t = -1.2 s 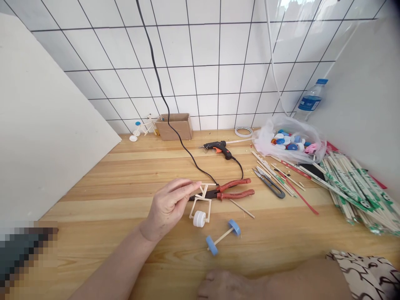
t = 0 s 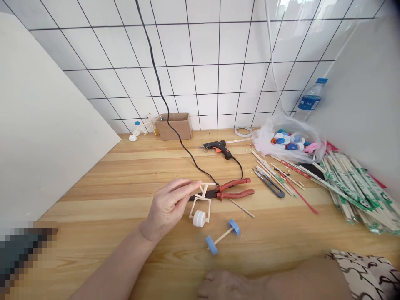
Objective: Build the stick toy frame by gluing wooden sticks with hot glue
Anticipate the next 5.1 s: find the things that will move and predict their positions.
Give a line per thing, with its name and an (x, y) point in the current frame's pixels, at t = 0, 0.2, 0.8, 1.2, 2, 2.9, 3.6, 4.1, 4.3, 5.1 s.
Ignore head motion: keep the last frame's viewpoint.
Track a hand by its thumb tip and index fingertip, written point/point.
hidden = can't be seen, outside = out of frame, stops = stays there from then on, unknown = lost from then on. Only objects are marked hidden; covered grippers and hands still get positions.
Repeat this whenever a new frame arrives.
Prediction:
left hand: (189, 191)/(204, 185) (190, 191)/(204, 185) (189, 191)/(203, 185) (189, 191)/(203, 184) (188, 191)/(203, 185) (185, 192)/(196, 185) (183, 200)/(199, 197) (184, 203)/(201, 201) (185, 202)/(200, 202) (184, 204)/(199, 205)

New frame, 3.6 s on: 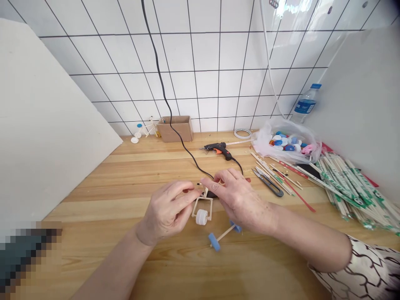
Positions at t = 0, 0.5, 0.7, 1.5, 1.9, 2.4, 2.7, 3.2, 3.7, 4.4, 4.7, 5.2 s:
left hand: (187, 198)/(203, 195) (189, 200)/(205, 199) (190, 200)/(204, 199) (189, 201)/(203, 202) (189, 200)/(202, 201) (189, 200)/(202, 201) (189, 200)/(203, 200) (189, 200)/(204, 198) (183, 188)/(190, 185) (192, 194)/(199, 197) (194, 194)/(201, 197) (193, 195)/(197, 199)
right hand: (222, 194)/(200, 182) (222, 198)/(201, 187) (222, 198)/(201, 188) (223, 198)/(201, 189) (222, 198)/(201, 187) (222, 197)/(201, 188) (222, 197)/(201, 188) (224, 194)/(203, 183) (226, 184)/(214, 177) (225, 199)/(216, 203) (225, 201)/(216, 203) (222, 208)/(217, 212)

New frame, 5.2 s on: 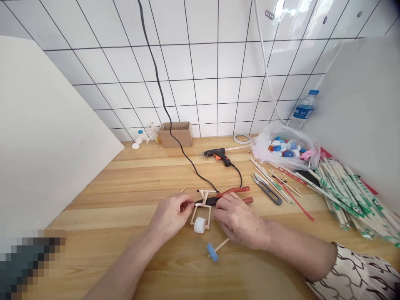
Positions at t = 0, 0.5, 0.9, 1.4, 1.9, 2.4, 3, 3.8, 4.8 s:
short wooden stick: (201, 205) (201, 205) (202, 204) (204, 205) (207, 205) (209, 203) (206, 205) (201, 206) (196, 208)
left hand: (192, 204)/(195, 207) (194, 206)/(191, 217) (195, 207)/(191, 222) (196, 201)/(190, 220) (195, 198)/(191, 215) (197, 198)/(193, 213) (196, 200)/(194, 210) (197, 207)/(196, 214) (199, 207)/(203, 209)
right hand: (220, 217)/(215, 220) (218, 209)/(215, 215) (217, 209)/(213, 216) (216, 208)/(212, 216) (216, 207)/(212, 212) (221, 201)/(219, 205) (219, 198)/(218, 204) (213, 214)/(217, 219) (216, 208)/(218, 213)

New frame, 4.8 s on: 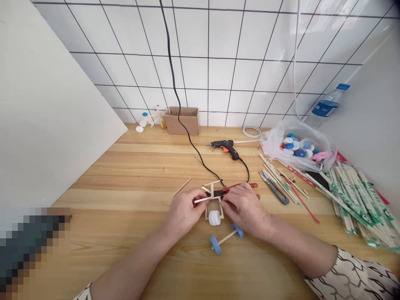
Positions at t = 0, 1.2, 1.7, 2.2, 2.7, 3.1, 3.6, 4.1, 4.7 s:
short wooden stick: (202, 200) (207, 199) (211, 200) stops
right hand: (223, 202)/(224, 207) (223, 201)/(225, 206) (223, 201)/(226, 207) (223, 200)/(217, 194) (218, 201)/(210, 199) (219, 201)/(211, 198) (217, 201)/(212, 201) stops

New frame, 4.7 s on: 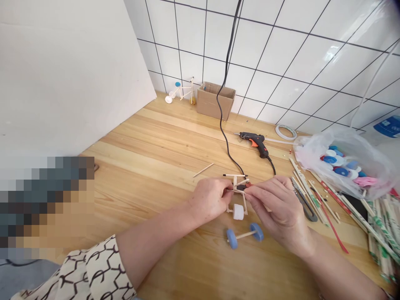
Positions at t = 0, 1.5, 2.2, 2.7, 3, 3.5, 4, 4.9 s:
wooden stick frame with white cap wheel: (237, 197) (239, 199) (239, 199) (241, 199) (245, 201) (240, 201) (241, 198) (242, 196)
short wooden stick: (239, 192) (242, 193) (238, 192) (243, 202) (235, 190) (225, 194) (224, 192) (224, 187)
left hand: (232, 191)/(235, 195) (235, 193)/(239, 193) (233, 191)/(238, 192) (236, 193)/(240, 192) (233, 192)/(238, 193) (233, 206)/(229, 211) (235, 203)/(232, 206) (235, 193)/(232, 199)
right hand: (249, 195)/(246, 196) (249, 196)/(243, 197) (256, 201)/(254, 206) (248, 203)/(244, 207) (253, 203)/(251, 208) (249, 207)/(253, 219) (249, 204)/(250, 212) (252, 199)/(253, 207)

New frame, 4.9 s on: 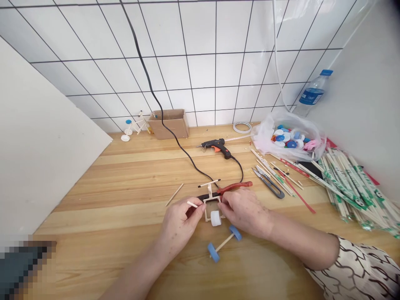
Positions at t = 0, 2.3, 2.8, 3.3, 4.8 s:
short wooden stick: (193, 204) (200, 217) (205, 226) stops
black hot glue gun: (217, 146) (248, 184) (240, 190) stops
left hand: (203, 205)/(203, 212) (195, 212)/(207, 214) (194, 218)/(209, 216) (197, 215)/(209, 216) (199, 213)/(209, 217)
right hand: (222, 203)/(227, 209) (260, 192)/(255, 185) (249, 200)/(256, 201) (247, 201)/(255, 203) (247, 203)/(247, 201)

